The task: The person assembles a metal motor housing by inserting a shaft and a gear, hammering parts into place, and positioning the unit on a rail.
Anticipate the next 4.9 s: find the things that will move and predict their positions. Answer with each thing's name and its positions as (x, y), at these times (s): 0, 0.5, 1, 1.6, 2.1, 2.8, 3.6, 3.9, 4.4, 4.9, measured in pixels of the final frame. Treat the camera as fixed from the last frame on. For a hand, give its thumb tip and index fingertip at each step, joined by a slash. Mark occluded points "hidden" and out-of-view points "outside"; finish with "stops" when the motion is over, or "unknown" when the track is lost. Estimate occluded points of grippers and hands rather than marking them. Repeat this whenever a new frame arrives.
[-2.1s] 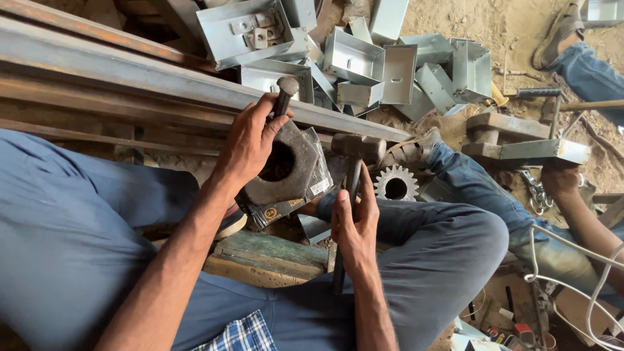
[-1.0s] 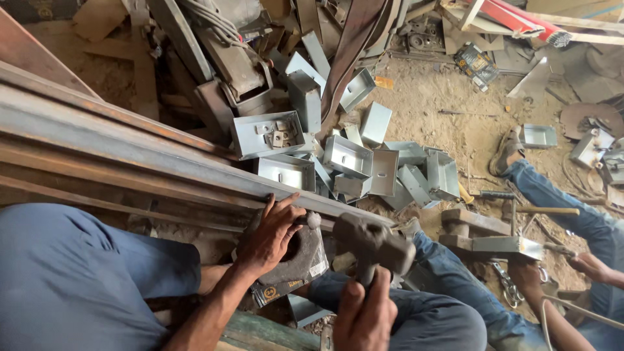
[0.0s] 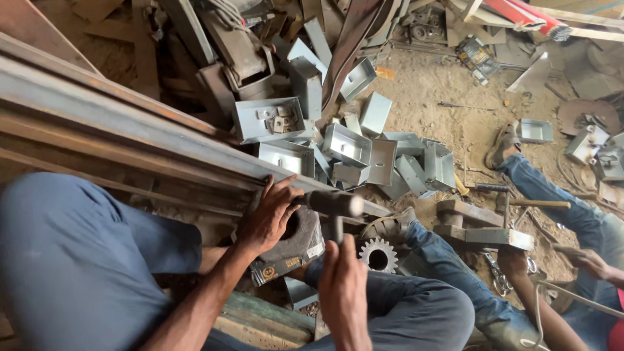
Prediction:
steel hammer with dark handle: (333, 214) (381, 219) (366, 234) (359, 236) (357, 237) (360, 238) (369, 227) stops
steel punch with mushroomed head: (298, 200) (270, 185) (269, 183) (273, 196) (274, 198) (276, 195) (265, 167) (280, 170) (289, 167) (291, 174)
small metal bracket with hole: hidden (284, 196) (284, 196) (286, 183) (288, 185) (292, 184) (282, 196) (282, 196) (282, 196) hidden
left hand: (299, 206)/(299, 191) (277, 189)/(280, 185) (273, 185)/(276, 179) (275, 201)/(266, 182) (273, 204)/(268, 192) (274, 203)/(268, 190) (264, 174)/(273, 164) (284, 181)/(280, 162) (290, 186)/(286, 166) (289, 191)/(290, 170)
right hand: (332, 245)/(337, 248) (373, 244)/(366, 256) (360, 252)/(349, 262) (500, 241)/(499, 234) (499, 245)/(498, 240) (499, 241)/(499, 237) (504, 232)/(505, 228) (511, 217)/(521, 220) (506, 218)/(510, 228) (517, 203)/(510, 216)

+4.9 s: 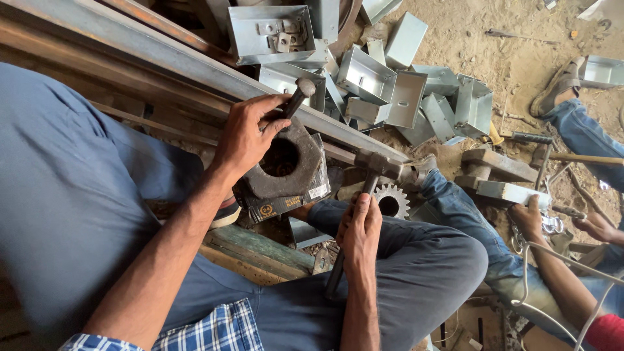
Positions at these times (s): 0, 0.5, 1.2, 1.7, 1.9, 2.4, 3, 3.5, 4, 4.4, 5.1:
steel hammer with dark handle: (372, 178) (362, 170) (383, 139) (358, 137) (315, 119) (328, 137) (321, 133) (316, 141) (300, 139) (304, 143) (317, 125)
steel punch with mushroomed head: (295, 102) (301, 126) (294, 121) (288, 120) (280, 122) (282, 126) (274, 124) (269, 124) (272, 133) (267, 133) (277, 128)
left hand: (291, 123)/(294, 97) (288, 132)/(294, 116) (286, 129)/(289, 112) (284, 128)/(285, 113) (285, 130)/(282, 114) (285, 131)/(282, 116) (280, 132)/(278, 115) (279, 127)/(279, 116) (283, 135)/(283, 118) stops
right hand: (545, 174)/(533, 187) (354, 188)/(342, 200) (356, 176)/(355, 182) (327, 164)/(341, 154) (309, 155)/(321, 158) (308, 164)/(320, 161) (314, 171)/(315, 177) (309, 165)/(293, 177) (291, 169)/(309, 164) (289, 168)/(305, 164) (311, 168)/(328, 157)

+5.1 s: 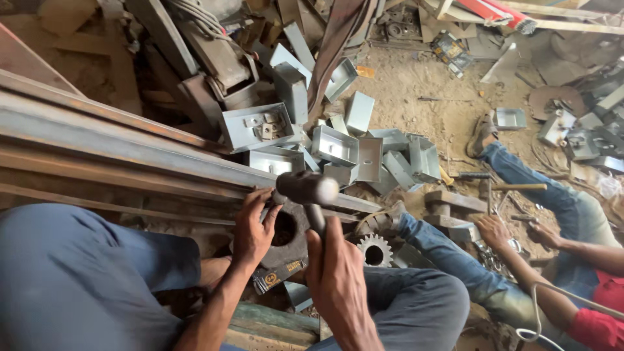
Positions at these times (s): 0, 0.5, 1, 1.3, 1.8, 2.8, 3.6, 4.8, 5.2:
steel hammer with dark handle: (310, 199) (332, 183) (325, 203) (338, 251) (344, 255) (377, 218) (292, 194) (316, 229) (318, 232)
steel punch with mushroomed head: (272, 203) (273, 200) (268, 197) (264, 194) (268, 199) (271, 192) (268, 195) (259, 220) (281, 245)
left hand: (279, 205)/(273, 191) (278, 203)/(274, 192) (272, 204)/(271, 182) (239, 185)/(260, 161) (269, 182)/(270, 200) (281, 198)/(268, 189) (279, 196)/(270, 186) (257, 200)/(261, 230) (295, 246)/(283, 256)
right hand: (312, 236)/(324, 223) (327, 227)/(341, 219) (327, 230)/(320, 246) (342, 266)/(331, 279) (347, 268)/(336, 280) (347, 246)/(348, 249) (301, 233)/(314, 213) (297, 251)/(303, 255) (295, 256)/(303, 254)

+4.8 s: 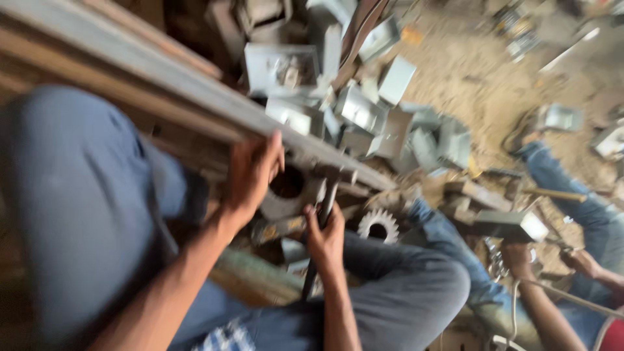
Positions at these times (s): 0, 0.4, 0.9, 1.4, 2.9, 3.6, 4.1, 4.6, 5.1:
steel hammer with dark handle: (331, 188) (332, 191) (334, 193) (335, 194) (346, 188) (341, 184) (370, 176) (351, 160) (368, 162)
steel punch with mushroomed head: (276, 164) (292, 196) (269, 191) stops
small metal bracket with hole: hidden (279, 154) (276, 156) (280, 144) (307, 151) (311, 157) stops
left hand: (278, 140)/(277, 174) (307, 199)/(292, 207) (281, 163)/(277, 150) (281, 148)/(279, 136) (317, 167)/(324, 151) (319, 175)/(320, 154) (323, 176)/(317, 158) (321, 176)/(315, 159) (321, 176)/(313, 161)
right hand: (306, 206)/(312, 211) (304, 210)/(312, 210) (300, 209)/(314, 217) (300, 211)/(313, 219) (302, 207)/(325, 199) (510, 230)/(512, 231) (500, 220)/(502, 229) (502, 214)/(504, 218) (495, 212)/(498, 222)

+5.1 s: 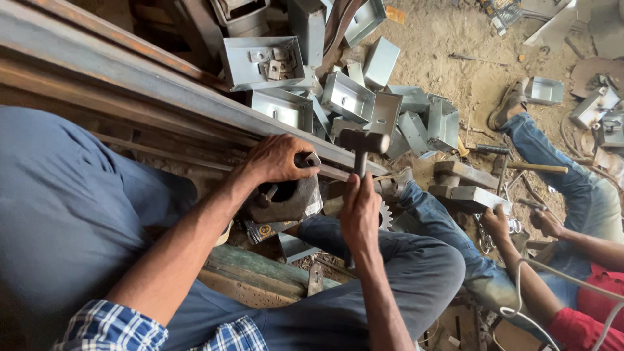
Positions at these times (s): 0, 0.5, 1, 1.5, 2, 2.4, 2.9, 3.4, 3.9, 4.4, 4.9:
steel hammer with dark handle: (362, 154) (340, 156) (358, 159) (351, 160) (332, 171) (334, 170) (327, 174) (330, 172) (317, 171) (351, 179) (354, 183)
small metal bracket with hole: (308, 160) (306, 159) (308, 161) (306, 162) (302, 167) (301, 167) (301, 166) (303, 171) (298, 170) (298, 158) (299, 160)
left hand: (317, 175)/(307, 159) (316, 174)/(308, 158) (316, 175)/(309, 157) (314, 184)/(306, 162) (308, 197)/(298, 166) (305, 197)/(302, 165) (306, 195)/(303, 165) (308, 200)/(296, 170) (305, 201)/(295, 174) (306, 170)/(303, 163) (308, 174)/(304, 165)
right hand: (490, 197)/(493, 206) (494, 188)/(495, 199) (498, 187)/(497, 198) (493, 190)/(494, 198) (473, 214)/(463, 196) (470, 211)/(460, 195) (489, 217)/(488, 215) (480, 218)/(478, 217) (483, 220)/(482, 220) (490, 222)/(489, 223) (485, 231)/(487, 233)

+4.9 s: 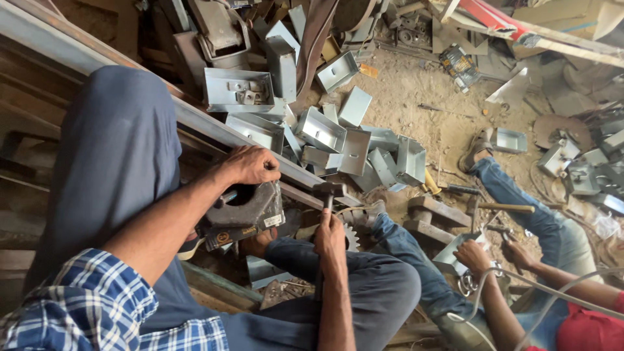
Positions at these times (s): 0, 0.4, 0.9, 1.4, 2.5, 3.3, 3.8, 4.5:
steel hammer with dark handle: (329, 200) (328, 203) (308, 204) (319, 191) (315, 200) (292, 215) (301, 218) (301, 226)
small metal bracket with hole: (270, 166) (267, 168) (274, 176) (277, 176) (275, 173) (269, 171) (261, 173) (259, 180)
left hand: (277, 178)/(275, 172) (269, 181)/(273, 174) (251, 184)/(275, 165) (255, 175)/(279, 164) (267, 188)/(278, 171) (272, 180)/(273, 166) (266, 176)/(262, 169) (268, 173)/(261, 175)
right hand: (451, 248)/(453, 250) (455, 221)/(451, 220) (453, 217)/(442, 207) (369, 216)/(371, 208) (312, 217)/(312, 225) (286, 232)/(279, 236) (292, 231)/(291, 244) (292, 237)/(289, 248)

